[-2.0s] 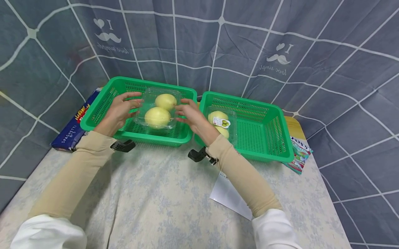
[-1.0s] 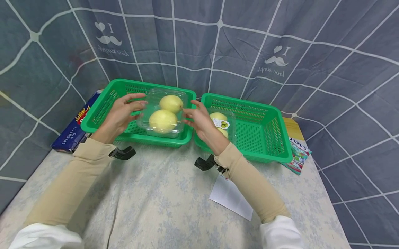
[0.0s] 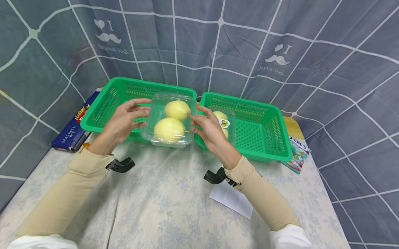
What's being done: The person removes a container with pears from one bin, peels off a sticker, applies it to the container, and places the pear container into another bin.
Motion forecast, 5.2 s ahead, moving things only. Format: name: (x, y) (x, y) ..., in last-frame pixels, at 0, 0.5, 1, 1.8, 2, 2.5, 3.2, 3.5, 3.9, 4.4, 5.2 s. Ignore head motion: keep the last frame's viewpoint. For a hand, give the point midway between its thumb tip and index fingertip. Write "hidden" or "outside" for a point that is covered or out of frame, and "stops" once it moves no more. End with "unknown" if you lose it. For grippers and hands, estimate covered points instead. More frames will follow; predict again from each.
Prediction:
clear plastic container of two pears: (171, 121) (175, 131) (175, 142) (175, 168) (174, 173) (177, 183) (183, 178) stops
white sticker sheet: (233, 194) (233, 194) (233, 194) (233, 194) (233, 194) (233, 194) (233, 194) (233, 194) (233, 194) (233, 183) (235, 185)
left hand: (148, 105) (152, 114) (152, 122) (153, 145) (153, 151) (156, 164) (160, 166) stops
right hand: (193, 110) (196, 118) (197, 128) (198, 150) (198, 157) (197, 167) (204, 167) (225, 162) (225, 165) (224, 167) (226, 169)

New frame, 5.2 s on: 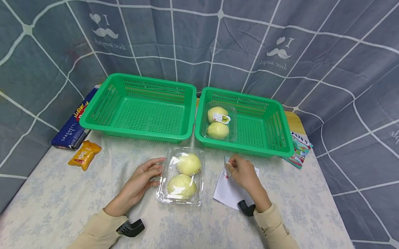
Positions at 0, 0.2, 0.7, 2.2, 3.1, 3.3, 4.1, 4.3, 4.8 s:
pear label sticker: (227, 170) (227, 170) (229, 174) (228, 180) (228, 178) (227, 176) (228, 177) (227, 177) (225, 181)
left hand: (161, 165) (161, 164) (161, 164) (161, 164) (192, 180) (215, 208) (217, 199) stops
right hand: (226, 165) (225, 166) (224, 172) (221, 184) (218, 181) (217, 178) stops

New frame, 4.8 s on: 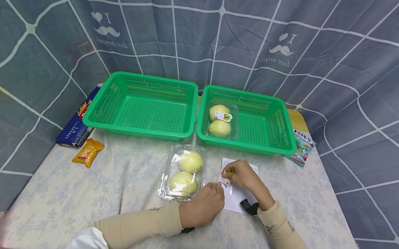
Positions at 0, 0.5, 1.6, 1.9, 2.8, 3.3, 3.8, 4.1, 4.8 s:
pear label sticker: (226, 179) (232, 173) (202, 173) (195, 168) (187, 168) (187, 168) (186, 168) (188, 170) (185, 167)
left hand: (218, 198) (219, 197) (192, 163) (185, 164) (175, 165) (175, 163) (182, 166) (182, 172) (164, 162)
right hand: (221, 176) (225, 166) (200, 170) (199, 167) (190, 161) (190, 162) (194, 165) (189, 174) (199, 169)

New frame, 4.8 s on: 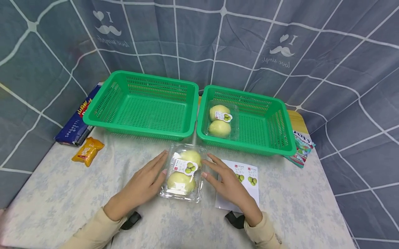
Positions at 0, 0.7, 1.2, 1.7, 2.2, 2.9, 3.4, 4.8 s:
clear plastic container of two pears: (184, 173) (183, 173) (183, 173) (183, 173) (187, 174) (208, 163) (230, 139) (256, 120)
pear label sticker: (185, 167) (185, 167) (186, 167) (186, 167) (190, 169) (211, 157) (232, 133) (261, 113)
left hand: (165, 162) (161, 156) (163, 158) (163, 158) (165, 157) (181, 146) (203, 127) (241, 115)
right hand: (200, 169) (201, 162) (202, 163) (203, 165) (206, 165) (228, 150) (251, 129) (272, 116)

